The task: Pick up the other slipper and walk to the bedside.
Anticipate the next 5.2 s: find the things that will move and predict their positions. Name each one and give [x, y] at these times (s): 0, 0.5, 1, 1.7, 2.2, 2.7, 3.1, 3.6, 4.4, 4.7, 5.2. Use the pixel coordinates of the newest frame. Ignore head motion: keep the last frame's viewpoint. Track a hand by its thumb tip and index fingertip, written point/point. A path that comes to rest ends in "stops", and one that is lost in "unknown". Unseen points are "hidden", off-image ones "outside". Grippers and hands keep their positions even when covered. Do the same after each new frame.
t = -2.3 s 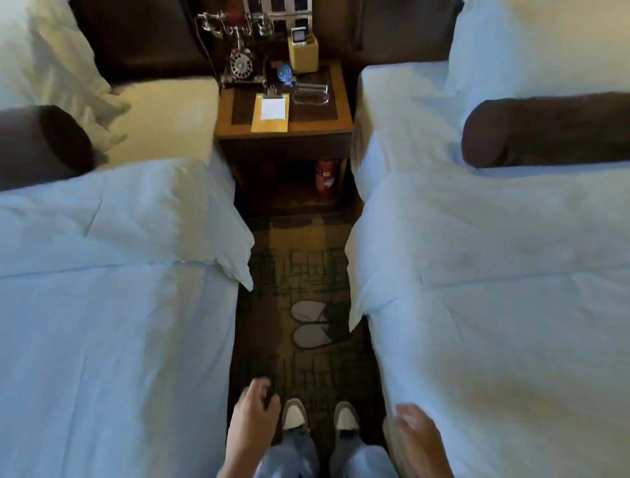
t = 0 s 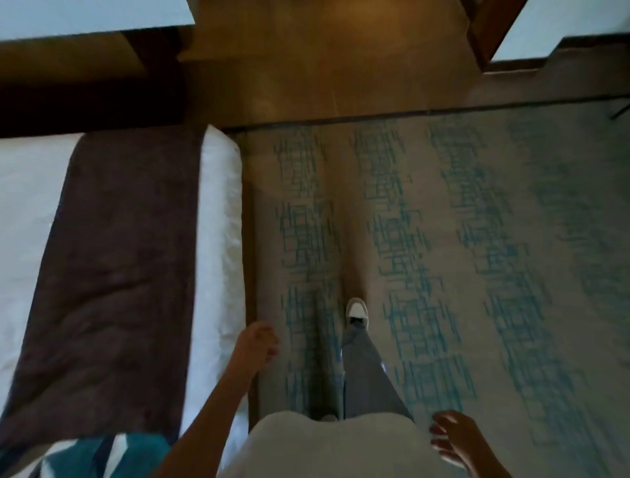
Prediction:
right hand: [435, 421]/[431, 425] [391, 136]/[388, 136] [338, 45]/[339, 48] outside outside outside outside outside outside outside outside

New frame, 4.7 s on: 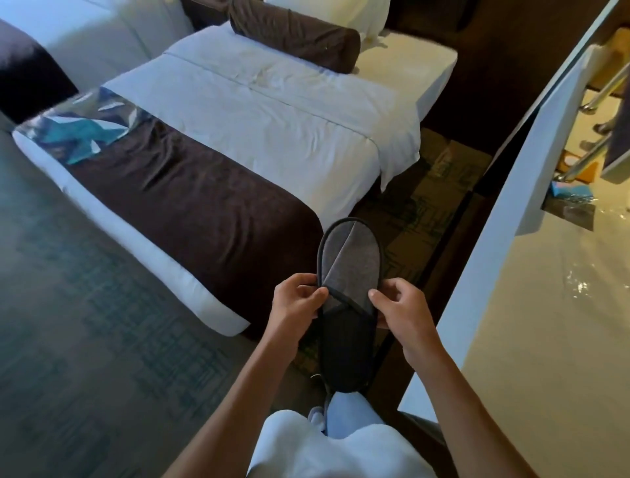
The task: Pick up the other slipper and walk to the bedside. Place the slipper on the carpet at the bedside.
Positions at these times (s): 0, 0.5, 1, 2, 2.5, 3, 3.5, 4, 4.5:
gray slipper with dark trim: [348, 303] [360, 213] [392, 150] [441, 135] [431, 199] [424, 220] [423, 221] [425, 225] [425, 232]
left hand: [324, 290]/[324, 279] [342, 202]/[343, 196] [377, 141]/[377, 138] [434, 129]/[436, 127] [425, 193]/[427, 191] [419, 212]/[425, 218] [424, 215]/[426, 224] [425, 219]/[423, 219] [416, 213]/[419, 210]
right hand: [372, 290]/[375, 284] [379, 206]/[381, 208] [411, 141]/[413, 145] [454, 127]/[455, 135] [437, 193]/[443, 198] [427, 217]/[436, 220] [422, 219]/[426, 222] [425, 222]/[430, 220] [426, 235]/[429, 234]

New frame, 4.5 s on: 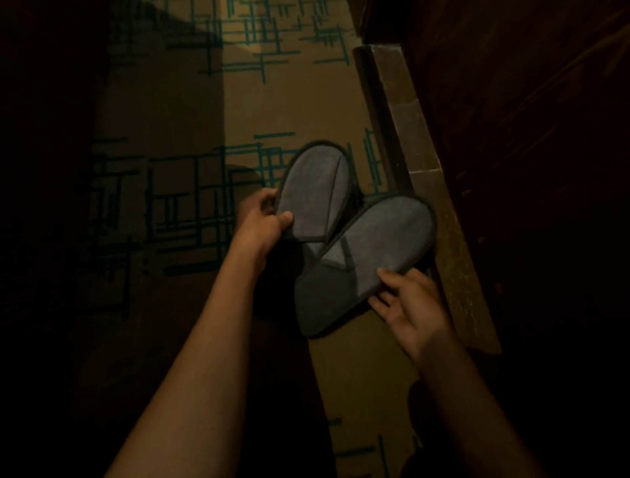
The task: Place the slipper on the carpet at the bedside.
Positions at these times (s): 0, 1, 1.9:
gray slipper with dark trim: [360, 260] [338, 283] [334, 282]
gray slipper with dark trim: [308, 219] [320, 226] [315, 226]
left hand: [288, 215]/[286, 196] [313, 209]/[317, 196] [301, 217]/[304, 200]
right hand: [374, 272]/[376, 257] [328, 307]/[320, 313] [338, 314]/[329, 324]

